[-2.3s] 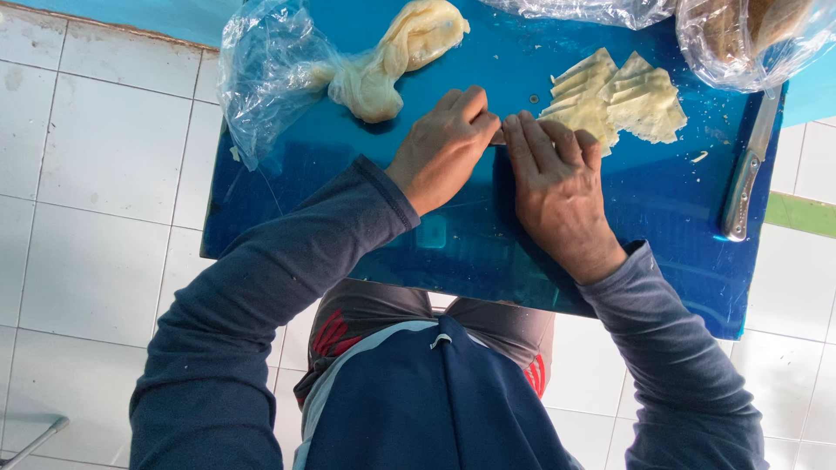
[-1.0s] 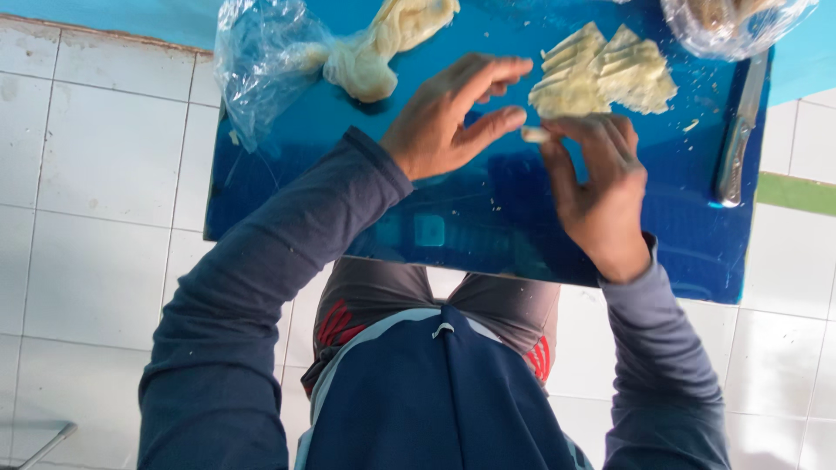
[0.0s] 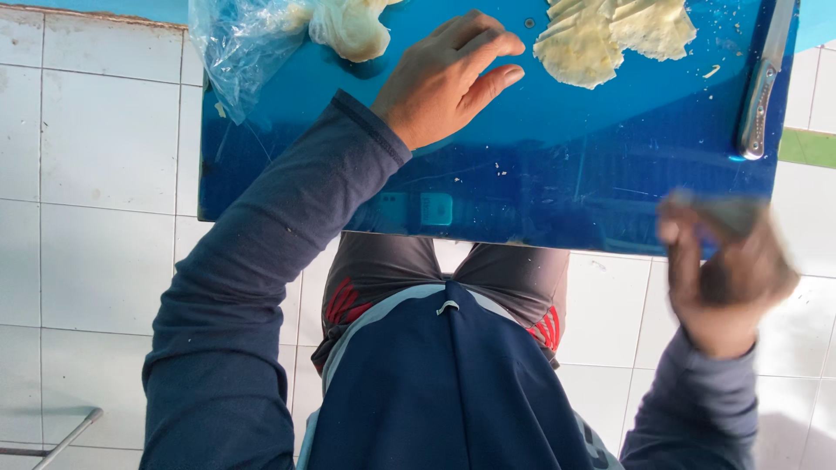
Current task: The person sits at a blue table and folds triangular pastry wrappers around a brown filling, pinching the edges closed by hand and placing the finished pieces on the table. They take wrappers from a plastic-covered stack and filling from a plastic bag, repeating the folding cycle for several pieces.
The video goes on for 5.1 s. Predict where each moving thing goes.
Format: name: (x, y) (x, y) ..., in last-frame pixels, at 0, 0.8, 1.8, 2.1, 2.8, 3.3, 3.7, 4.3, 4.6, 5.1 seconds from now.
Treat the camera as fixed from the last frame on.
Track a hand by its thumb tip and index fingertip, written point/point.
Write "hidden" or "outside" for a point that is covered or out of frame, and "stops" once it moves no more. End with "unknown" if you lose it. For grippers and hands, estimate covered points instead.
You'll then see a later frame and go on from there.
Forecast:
triangular pastry wrapper: (576, 55) (576, 55) (576, 32) (572, 30) outside (513, 59) (516, 76) (518, 69) stops
left hand: (518, 76)/(511, 49) (511, 73)/(512, 55) (546, 108)/(557, 27) (546, 115)/(545, 36) (545, 80)/(545, 20) (510, 49)/(498, 25) (498, 64)/(501, 24) (495, 60)/(506, 24) (501, 65)/(511, 31) (497, 70)/(502, 29)
right hand: (669, 220)/(677, 203) (573, 64)/(579, 53) (584, 43)/(588, 34) (588, 33)/(597, 27) outside (527, 96)/(526, 75) outside outside outside outside

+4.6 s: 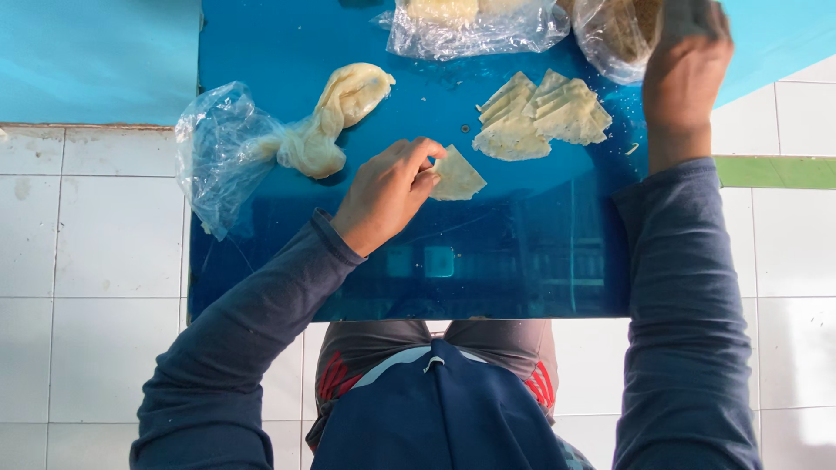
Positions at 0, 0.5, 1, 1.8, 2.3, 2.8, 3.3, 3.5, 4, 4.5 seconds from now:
triangular pastry wrapper: (455, 176) (455, 175) (453, 176) (441, 178) (437, 179) (436, 179) (439, 181) (438, 180) (442, 180) (434, 180)
clear plastic spoon: hidden hidden (668, 48) (465, 167) (460, 176) (465, 172) hidden hidden hidden hidden
left hand: (436, 177)/(438, 154) (433, 181)/(431, 151) (432, 182)/(428, 152) (415, 177)/(410, 157) (412, 176)/(407, 158) (411, 177)/(405, 160) (420, 167)/(415, 158) (416, 170)/(416, 160) (428, 182)/(419, 164) (430, 186)/(422, 166)
right hand: (682, 27)/outside (713, 29)/(701, 17) (722, 24)/(701, 21) (507, 165)/(497, 157) (501, 179)/(478, 170) (518, 170)/(492, 164) (702, 50)/(692, 30) (575, 111)/(578, 83) (470, 187)/(467, 165) (446, 189)/(439, 172)

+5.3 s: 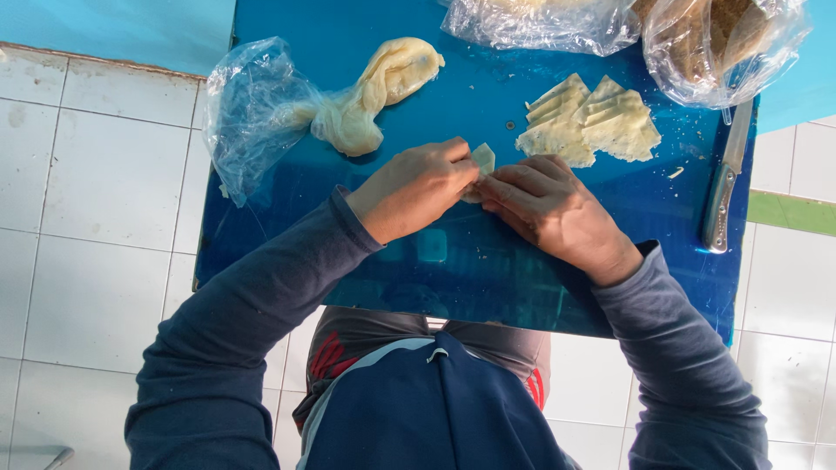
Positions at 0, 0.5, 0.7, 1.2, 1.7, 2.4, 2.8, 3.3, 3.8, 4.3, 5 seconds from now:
triangular pastry wrapper: (479, 172) (478, 165) (477, 167) (481, 165) (479, 167) (478, 160) (480, 162) (474, 158) (467, 151) (461, 165) (470, 143)
left hand: (467, 187)/(463, 181) (467, 205)/(465, 176) (475, 174)/(461, 168) (476, 164)/(464, 150) (468, 180)/(460, 169) (473, 168)/(463, 160) (472, 160)/(461, 154) (464, 159)/(457, 156) (453, 124)/(446, 115) (456, 123)/(449, 110) (446, 135)/(455, 113)
right hand: (491, 211)/(482, 184) (486, 184)/(485, 171) (489, 174)/(487, 164) (481, 192)/(480, 173) (481, 188)/(489, 169) (481, 183)/(484, 167) (482, 181)/(486, 157) (491, 176)/(489, 159) (466, 189)/(479, 136) (461, 214)/(476, 158) (476, 149)/(480, 132)

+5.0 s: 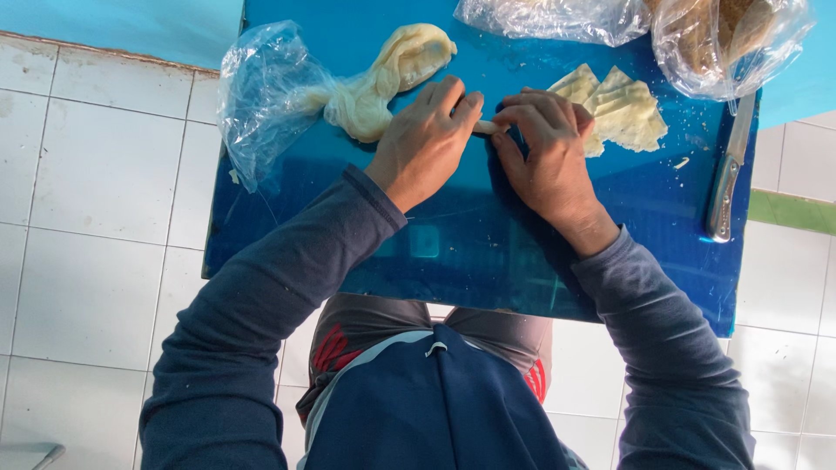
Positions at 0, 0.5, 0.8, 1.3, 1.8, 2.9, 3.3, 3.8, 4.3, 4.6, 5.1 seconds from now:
triangular pastry wrapper: (486, 128) (459, 346) hidden hidden hidden hidden hidden hidden hidden hidden hidden
triangular pastry wrapper: hidden hidden hidden hidden hidden (561, 144) (553, 144) (589, 134) (571, 105) (577, 114) (577, 114)
left hand: (461, 120)/(471, 97) (477, 123)/(488, 100) (479, 137)/(498, 115) (491, 146)/(500, 127) (489, 146)/(502, 127) (500, 162)/(502, 138) (499, 163)/(500, 144) (492, 162)/(488, 148) stops
right hand: (492, 134)/(497, 117) (480, 353)/(476, 333) (489, 298)/(488, 280) (571, 188)/(579, 161) (578, 139)/(583, 135) (605, 109)/(601, 94) (573, 134)/(587, 121) (601, 120)/(615, 102) (576, 123)/(581, 98) (705, 90)/(698, 76) (770, 74)/(769, 73)

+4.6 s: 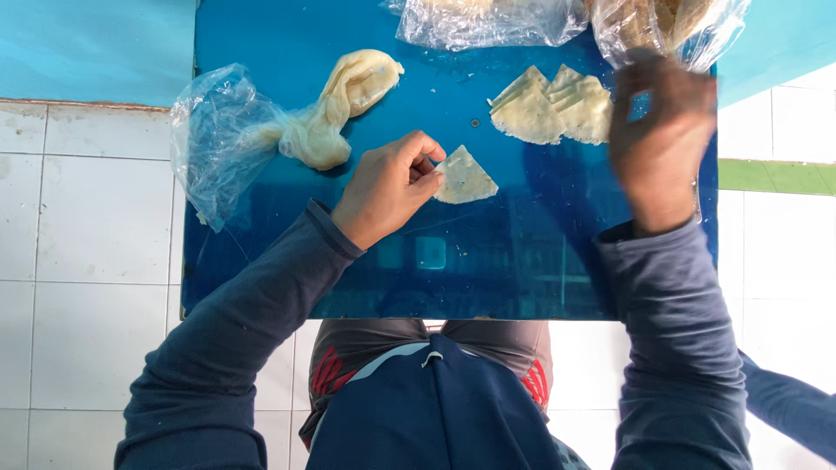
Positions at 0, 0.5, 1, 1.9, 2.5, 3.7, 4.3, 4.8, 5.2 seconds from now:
clear plastic spoon: hidden hidden hidden (673, 56) (630, 63) (483, 176) (494, 158) hidden hidden
left hand: (444, 177)/(438, 159) (446, 178)/(439, 160) (447, 179)/(440, 161) (443, 180)/(437, 163) (435, 175)/(427, 159) stops
right hand: (640, 82)/(629, 70) (708, 57)/(706, 56) (697, 37)/(697, 32) (713, 27)/(707, 22) (675, 87)/(663, 84) (514, 184)/(508, 175) (545, 166)/(539, 160) (690, 47)/(693, 33) (487, 210)/(483, 190)

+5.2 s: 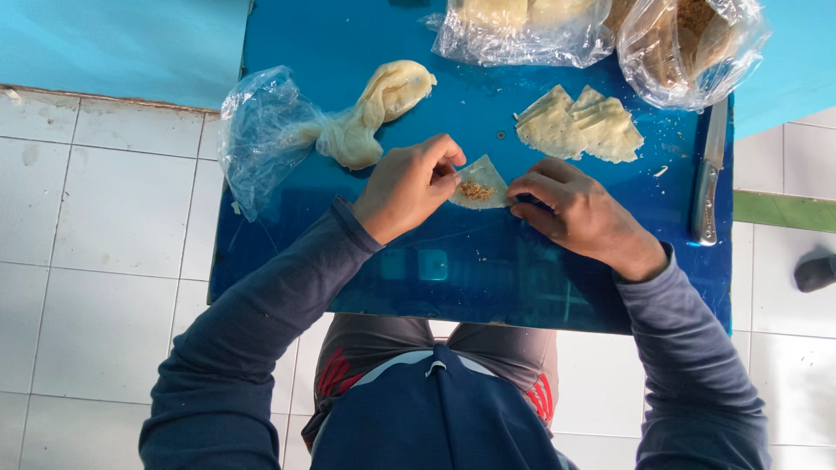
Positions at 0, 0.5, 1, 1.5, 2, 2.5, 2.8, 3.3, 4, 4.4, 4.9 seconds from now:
left hand: (460, 178)/(454, 162) (464, 179)/(465, 167) (474, 190)/(470, 172) (471, 197)/(475, 186) (472, 202)/(466, 191) (473, 194)/(471, 186) (479, 195)/(470, 179) (475, 190)/(467, 177) (474, 190)/(465, 179) (476, 182)/(462, 170) (466, 183)/(463, 176)
right hand: (514, 215)/(511, 196) (508, 203)/(506, 190) (497, 197)/(492, 182) (486, 206)/(483, 186) (488, 208)/(481, 186) (490, 194)/(488, 181) (490, 196)/(490, 186) (482, 207)/(482, 192) (486, 195)/(491, 187) (486, 194)/(489, 184) (491, 190)/(490, 179)

